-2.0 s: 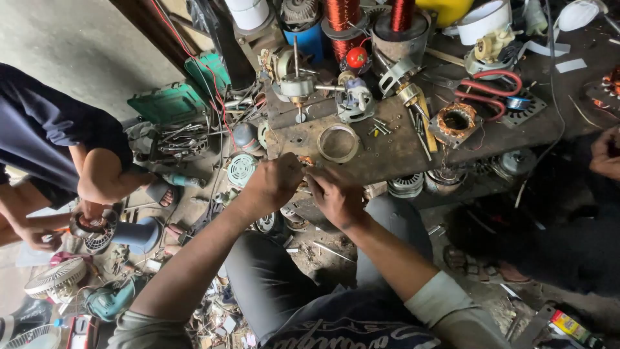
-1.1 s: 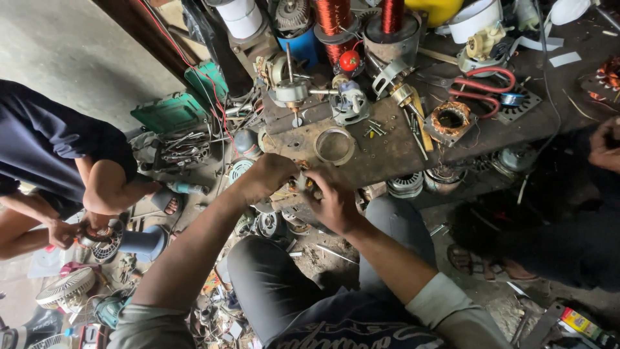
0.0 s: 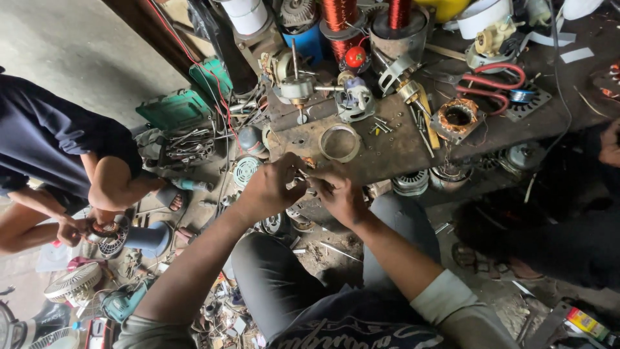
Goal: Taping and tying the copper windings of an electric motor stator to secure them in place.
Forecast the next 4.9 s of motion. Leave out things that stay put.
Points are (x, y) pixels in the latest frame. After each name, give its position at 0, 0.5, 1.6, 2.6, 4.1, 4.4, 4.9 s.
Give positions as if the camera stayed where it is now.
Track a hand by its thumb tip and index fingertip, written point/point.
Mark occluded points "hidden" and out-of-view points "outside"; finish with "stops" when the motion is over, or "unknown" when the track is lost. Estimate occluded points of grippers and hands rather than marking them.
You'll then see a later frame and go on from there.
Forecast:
large red-handled scissors: (477, 85) (477, 85) (477, 85) (477, 85) (477, 85) (477, 85) (461, 78)
left hand: (306, 183)/(304, 170) (301, 172)/(298, 177) (298, 169)/(295, 176) (295, 171)/(298, 177) (298, 168)/(297, 176) (298, 173)/(297, 173) (331, 169)/(353, 129)
right hand: (312, 173)/(306, 176) (301, 186)/(306, 168) (311, 173)/(309, 180) (313, 172)/(313, 174) (309, 177)/(312, 177) (309, 178)/(311, 176) (489, 88)/(469, 73)

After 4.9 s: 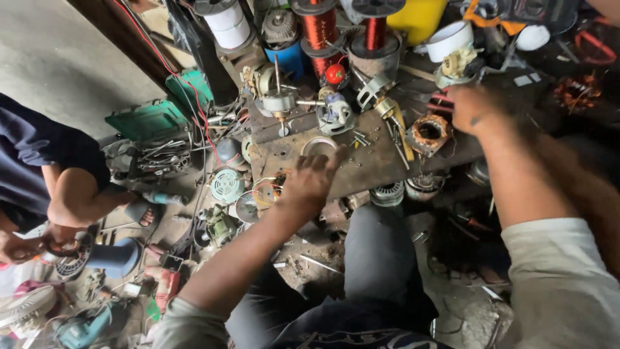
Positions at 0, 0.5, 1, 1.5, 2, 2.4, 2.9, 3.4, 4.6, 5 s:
roll of cream masking tape: (319, 151) (352, 164) (372, 239) (352, 241) (327, 270) (322, 272) (296, 282) (262, 295) (266, 290) (278, 283)
large red-handled scissors: (441, 101) (484, 91) (397, 227) (390, 253) (380, 166) (377, 162) (382, 218) (334, 194) (322, 232) (333, 259)
left hand: (319, 182)/(340, 144) (344, 175)/(361, 164) (357, 244)/(364, 239) (346, 213)/(348, 212) (336, 243)/(334, 242) (330, 242)/(329, 242) (302, 255)/(302, 252) (260, 268)/(258, 266) (270, 261)/(267, 262) (279, 255)/(277, 250)
right hand: (465, 111)/(447, 96) (487, 114)/(489, 102) (386, 237)/(391, 216) (387, 243)/(388, 232) (390, 178)/(393, 166) (387, 173)/(391, 162) (378, 220)/(379, 207) (343, 199)/(343, 173) (330, 236)/(322, 219) (341, 270)/(334, 249)

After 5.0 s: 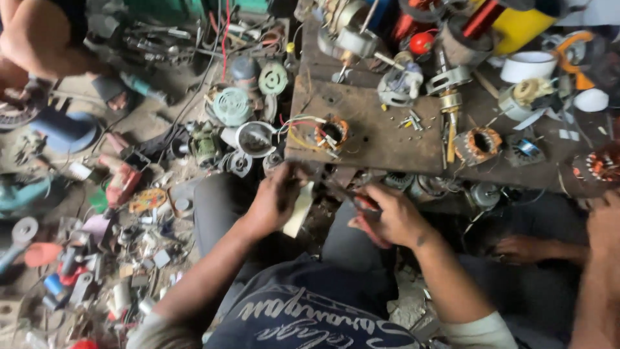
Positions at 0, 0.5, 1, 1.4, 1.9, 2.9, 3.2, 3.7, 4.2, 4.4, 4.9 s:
roll of cream masking tape: (298, 210) (323, 208) (336, 162) (344, 129) (354, 92) stops
large red-handled scissors: (358, 206) (384, 217) (525, 160) (522, 147) (519, 134) stops
small cut piece of masking tape: hidden hidden hidden hidden (383, 152) (377, 151) (373, 148) (379, 143) (373, 145) (372, 144) (364, 146)
left hand: (302, 183)/(304, 178) (352, 175)/(352, 171) (424, 58)/(425, 58) (412, 80)/(415, 73) (352, 118)/(351, 102) (362, 147)/(368, 141) (361, 147)/(367, 139) (365, 144)/(367, 134) (362, 145)/(362, 139) (364, 146)/(364, 139) (357, 147)/(362, 143)
right hand: (355, 218)/(356, 197) (383, 234)/(396, 225) (518, 162)/(527, 151) (494, 111)/(512, 86) (386, 150)/(387, 140) (381, 150)/(383, 140) (376, 146)/(374, 143) (382, 142)/(385, 138) (374, 145)/(377, 141) (382, 148)/(382, 135) (371, 143)/(366, 139)

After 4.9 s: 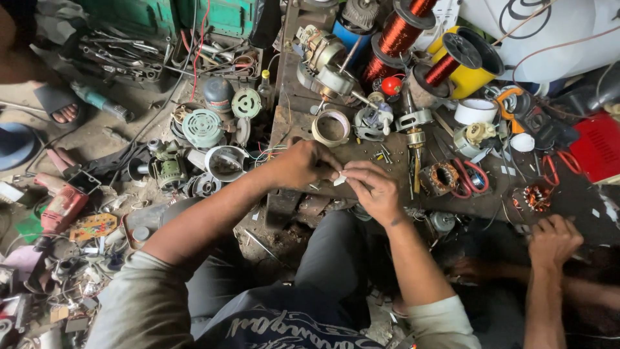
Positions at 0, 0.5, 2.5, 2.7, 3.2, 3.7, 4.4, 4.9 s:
left hand: (334, 179)/(338, 176) (335, 177)/(336, 171) (330, 154)/(338, 148) (317, 167)/(320, 159) (336, 174)/(339, 170) (336, 179)/(339, 169) (339, 178)/(342, 170) (343, 167)/(342, 167)
right hand: (345, 175)/(341, 172) (344, 170)/(355, 159) (356, 184)/(349, 181) (341, 168)/(340, 164) (349, 175)/(354, 162) (346, 176)/(350, 176) (348, 173)/(349, 171) (348, 174)/(350, 165)

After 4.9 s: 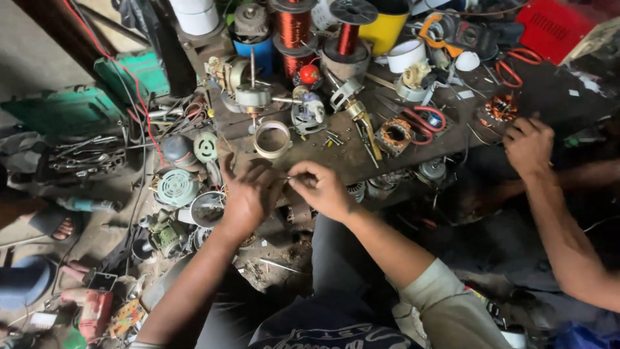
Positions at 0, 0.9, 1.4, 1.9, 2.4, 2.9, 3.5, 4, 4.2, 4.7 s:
left hand: (281, 178)/(282, 178) (191, 213)/(187, 196) (219, 211)/(209, 187) (228, 191)/(227, 187) (237, 199)/(234, 197) (231, 200)/(230, 195) (231, 207)/(229, 204) (241, 202)/(241, 195) (243, 200)/(243, 196) (246, 209)/(241, 202)
right hand: (292, 181)/(290, 172) (286, 189)/(285, 184) (246, 210)/(246, 209) (256, 200)/(244, 189) (257, 200)/(246, 194) (253, 196)/(246, 191) (265, 193)/(257, 193) (261, 193)/(254, 191) (261, 192)/(249, 191) (265, 201)/(253, 198)

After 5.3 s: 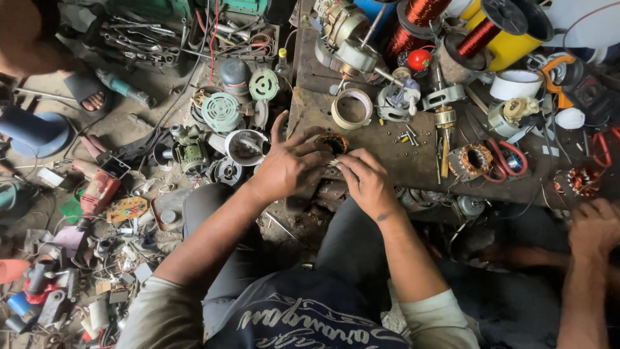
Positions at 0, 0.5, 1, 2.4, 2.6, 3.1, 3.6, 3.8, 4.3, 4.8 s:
left hand: (327, 165)/(328, 159) (327, 165)/(324, 160) (326, 165)/(327, 159) (313, 174)/(312, 136) (294, 160)/(291, 156) (275, 161)/(267, 157) (265, 176)/(272, 129) (318, 170)/(319, 154) (330, 164)/(321, 163) (329, 166)/(323, 168)
right hand: (340, 165)/(335, 159) (360, 177)/(347, 168) (351, 172)/(337, 166) (340, 160)/(335, 160) (340, 161)/(334, 160) (339, 162)/(334, 160) (339, 163)/(334, 161) (339, 160)/(337, 160) (340, 165)/(334, 144) (340, 166)/(335, 155)

